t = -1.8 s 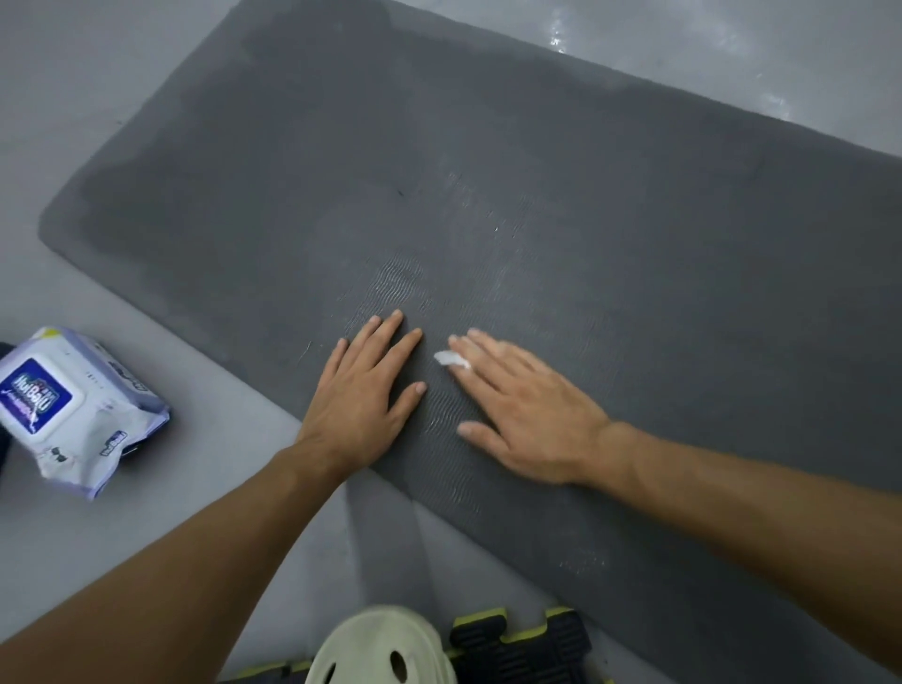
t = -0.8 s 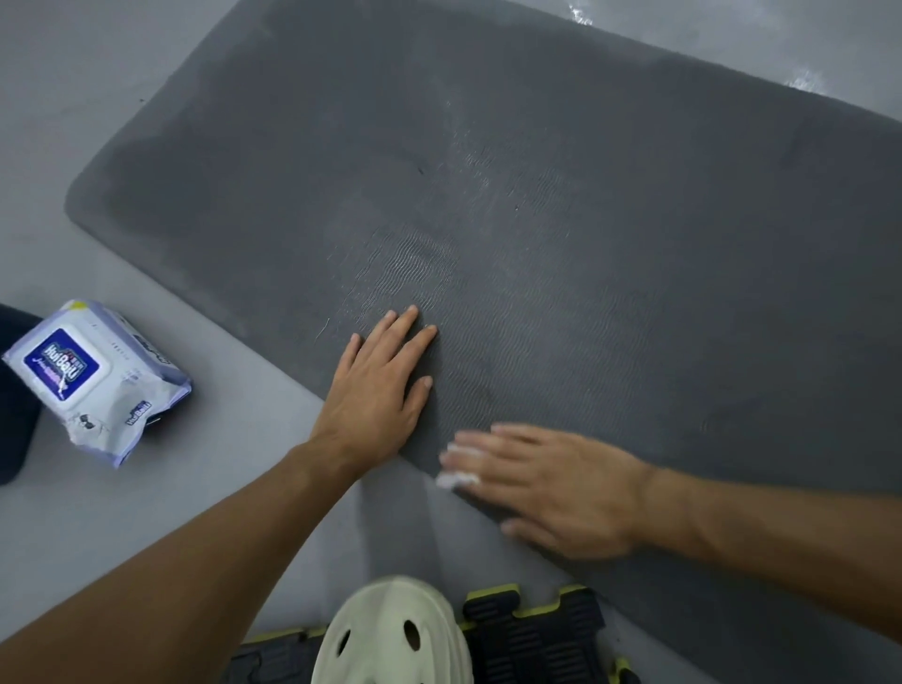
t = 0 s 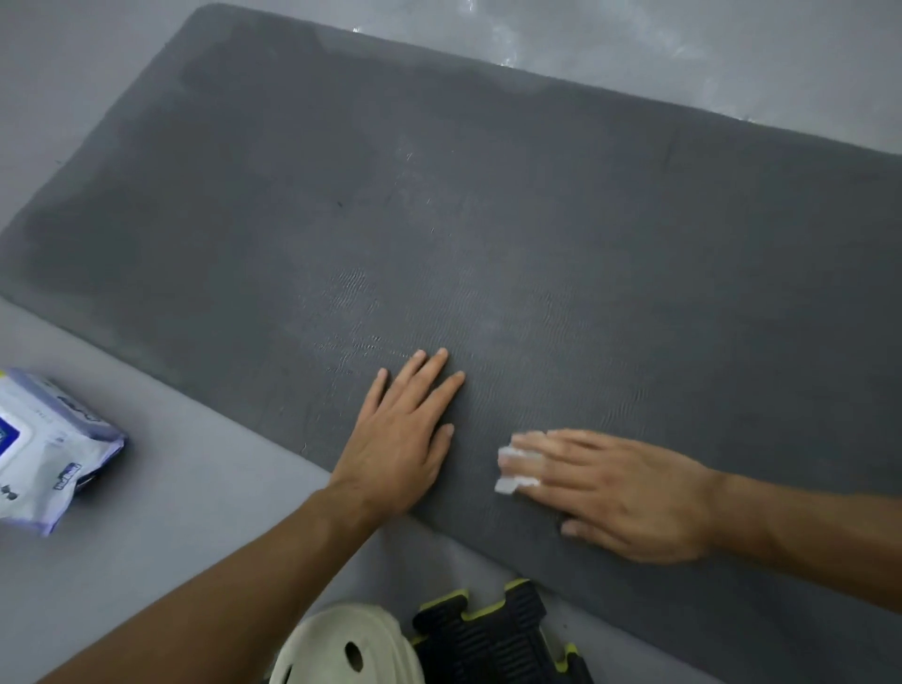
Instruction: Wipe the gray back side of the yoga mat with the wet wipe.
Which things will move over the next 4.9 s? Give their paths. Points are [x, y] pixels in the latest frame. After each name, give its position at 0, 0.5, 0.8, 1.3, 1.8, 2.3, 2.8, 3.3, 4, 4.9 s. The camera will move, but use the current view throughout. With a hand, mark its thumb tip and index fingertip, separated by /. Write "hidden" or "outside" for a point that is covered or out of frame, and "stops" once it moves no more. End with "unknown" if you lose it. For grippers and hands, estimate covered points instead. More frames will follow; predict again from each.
white wet wipe: [516, 474] [531, 341] [501, 353] [320, 315] [372, 353] [272, 337] [377, 392] [277, 327] [275, 260] [221, 347]
left hand: [449, 419]/[455, 369] [494, 360]/[497, 327] [496, 359]/[482, 333] [301, 312]/[304, 317] [421, 432]/[423, 362] [316, 377]/[281, 334] [384, 458]/[382, 393] [325, 361]/[294, 319] [293, 279]/[264, 252] [254, 380]/[236, 339]
right hand: [559, 515]/[513, 467] [526, 358]/[514, 318] [491, 366]/[505, 306] [455, 366]/[448, 358] [451, 361]/[443, 321] [448, 360]/[439, 317] [448, 360]/[441, 316] [449, 360]/[442, 316] [455, 353]/[443, 315] [457, 354]/[443, 314]

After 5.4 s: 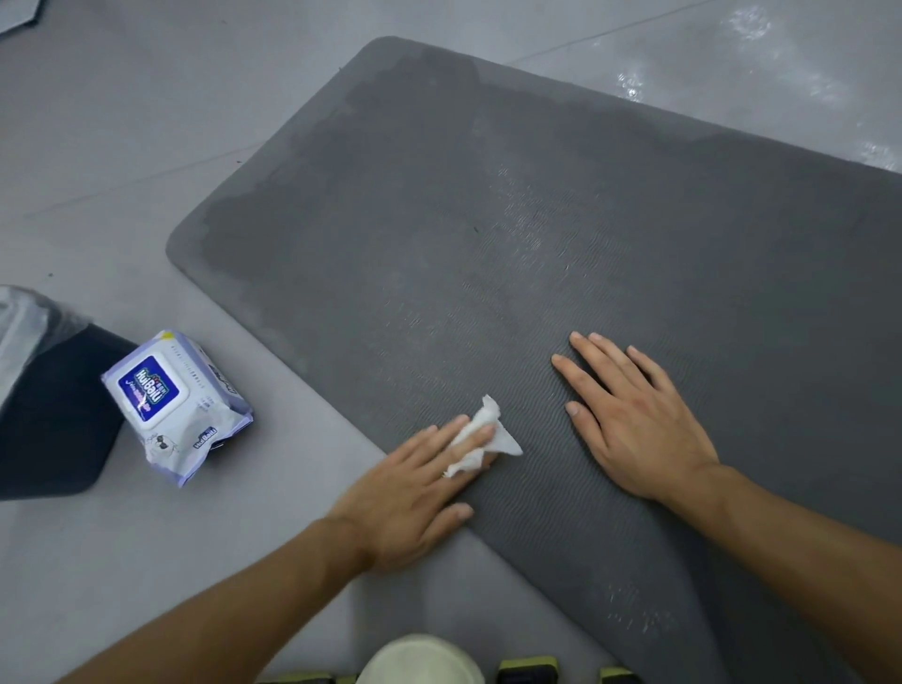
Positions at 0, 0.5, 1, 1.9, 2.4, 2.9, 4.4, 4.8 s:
white wet wipe: [482, 436] [393, 374] [502, 404] [485, 233] [562, 273] [489, 216] [529, 257] [302, 197]
left hand: [465, 498]/[486, 440] [410, 436]/[404, 376] [488, 465]/[508, 405] [523, 278]/[508, 238] [602, 323]/[586, 283] [504, 242]/[493, 211] [515, 307]/[538, 269] [317, 228]/[316, 205]
right hand: [576, 402]/[566, 355] [576, 402]/[567, 357] [574, 400]/[564, 352] [625, 286]/[648, 246] [648, 285]/[653, 250] [642, 286]/[648, 250] [613, 277]/[634, 252] [514, 262]/[546, 236]

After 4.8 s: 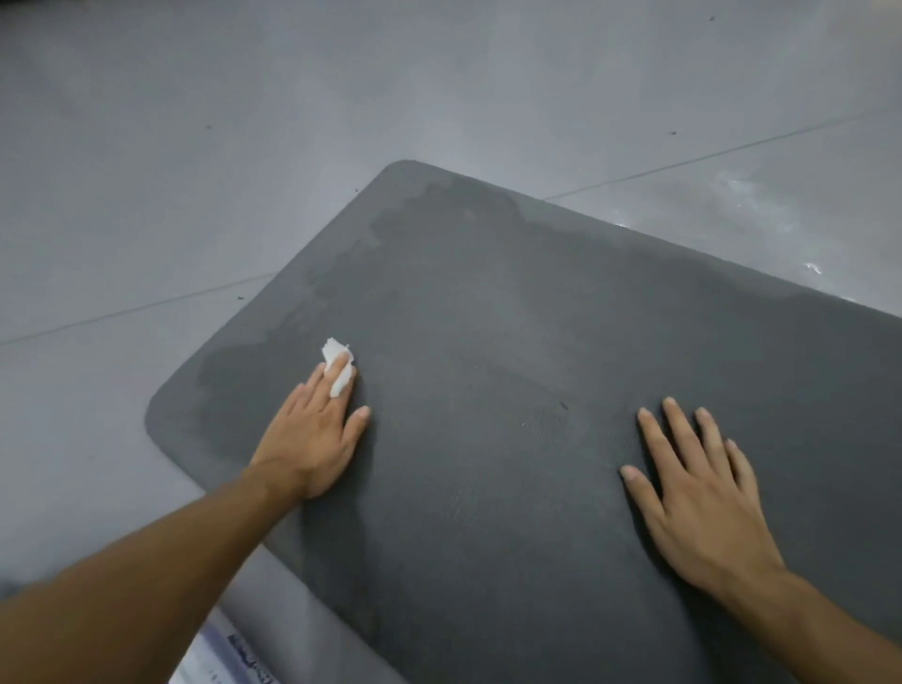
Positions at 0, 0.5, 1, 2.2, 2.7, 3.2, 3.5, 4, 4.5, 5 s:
white wet wipe: [338, 364] [479, 433] [378, 363] [459, 382] [398, 392] [513, 451] [432, 428] [378, 440] [257, 425] [356, 483]
left hand: [365, 409]/[350, 365] [505, 509]/[496, 434] [383, 390]/[354, 355] [493, 447]/[478, 391] [406, 436]/[386, 383] [535, 545]/[532, 469] [433, 494]/[422, 427] [410, 523]/[397, 455] [267, 466]/[237, 434] [406, 569]/[382, 485]
right hand: [632, 464]/[646, 415] [559, 429]/[562, 384] [615, 439]/[625, 386] [614, 440]/[631, 391] [614, 440]/[632, 392] [614, 440]/[632, 391] [613, 441]/[631, 392] [519, 446]/[544, 396] [458, 465]/[466, 403] [463, 467]/[474, 410]

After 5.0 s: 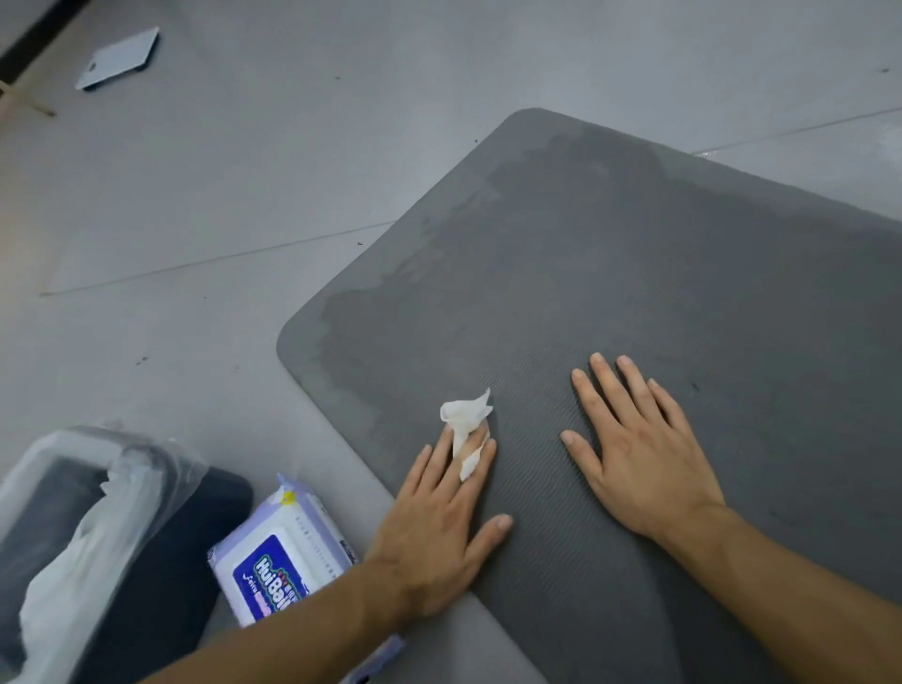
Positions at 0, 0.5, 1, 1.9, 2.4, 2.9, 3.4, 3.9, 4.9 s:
white wet wipe: [467, 427] [309, 343] [477, 271] [517, 185] [490, 186] [466, 169] [632, 143] [636, 165] [821, 405]
left hand: [510, 517]/[490, 434] [368, 357]/[333, 341] [514, 322]/[497, 281] [544, 232]/[528, 202] [522, 233]/[504, 203] [496, 192]/[478, 186] [653, 181]/[645, 155] [636, 207]/[641, 176] [843, 518]/[852, 434]
right hand: [573, 431]/[589, 376] [573, 369]/[590, 323] [595, 294]/[623, 253] [598, 299]/[624, 258] [597, 302]/[625, 258] [596, 298]/[622, 253] [597, 297]/[622, 255] [597, 291]/[624, 244] [848, 475]/[843, 418]

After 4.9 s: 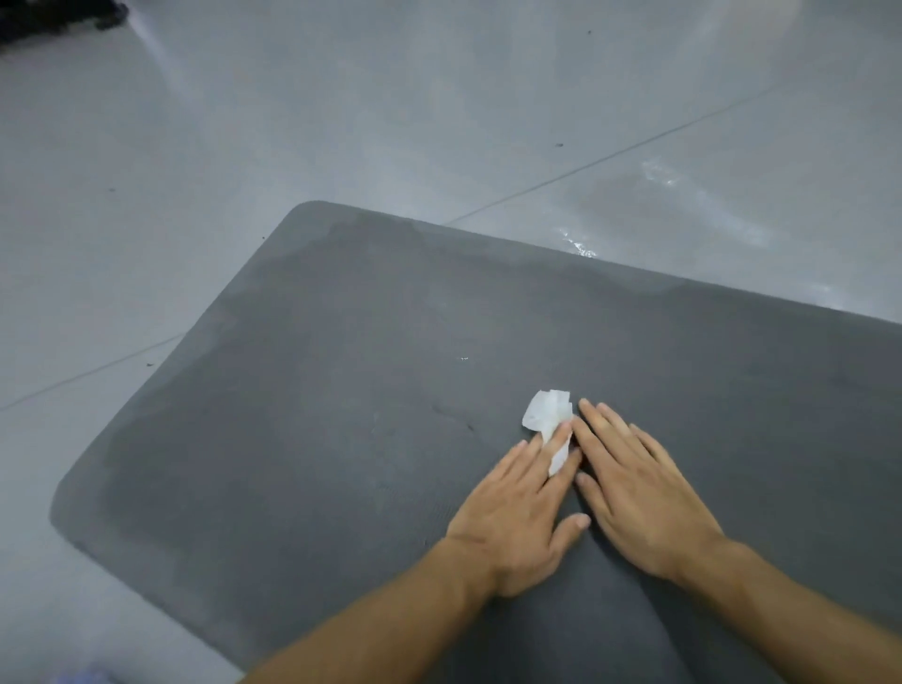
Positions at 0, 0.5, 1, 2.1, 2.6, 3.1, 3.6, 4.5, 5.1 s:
white wet wipe: [551, 422] [386, 399] [533, 382] [547, 523] [734, 471] [587, 537] [617, 487] outside [808, 643]
left hand: [582, 512]/[575, 439] [414, 438]/[389, 405] [592, 443]/[574, 385] [611, 568]/[590, 502] [549, 462]/[557, 448] [444, 482]/[431, 429] [449, 494]/[437, 437] [571, 513]/[567, 451] [580, 507]/[568, 441]
right hand: [584, 472]/[579, 422] [534, 505]/[523, 434] [623, 506]/[619, 442] [591, 511]/[568, 482] [722, 483]/[733, 447] [540, 635]/[546, 543] [587, 572]/[601, 488] outside outside/[800, 640]

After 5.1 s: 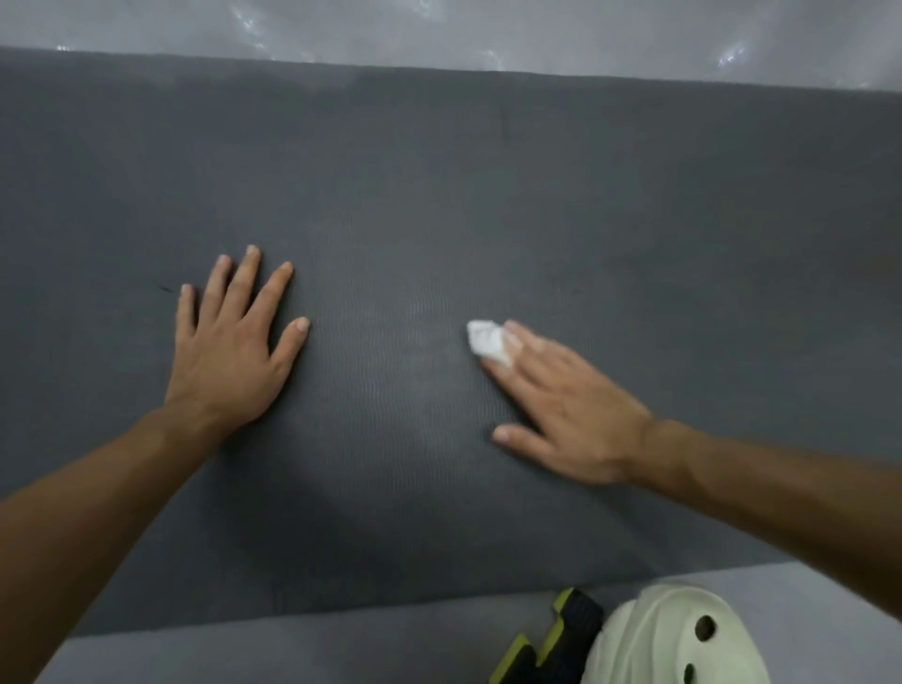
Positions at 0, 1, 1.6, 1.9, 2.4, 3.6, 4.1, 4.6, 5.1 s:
white wet wipe: [490, 341] [336, 166] [507, 134] [377, 336] [591, 218] [502, 296] [658, 165] [518, 181] [620, 131]
left hand: [297, 317]/[278, 264] [265, 309]/[234, 253] [264, 306]/[237, 252] [307, 296]/[297, 250] [410, 290]/[402, 237] [405, 319]/[405, 262] [491, 284]/[454, 232] [498, 281]/[454, 226] [491, 208]/[468, 162]
right hand: [499, 423]/[491, 344] [316, 224]/[337, 171] [479, 169]/[506, 140] [400, 405]/[385, 338] [569, 260]/[590, 222] [481, 361]/[504, 303] [625, 193]/[649, 172] [516, 226]/[515, 177] [595, 178]/[613, 142]

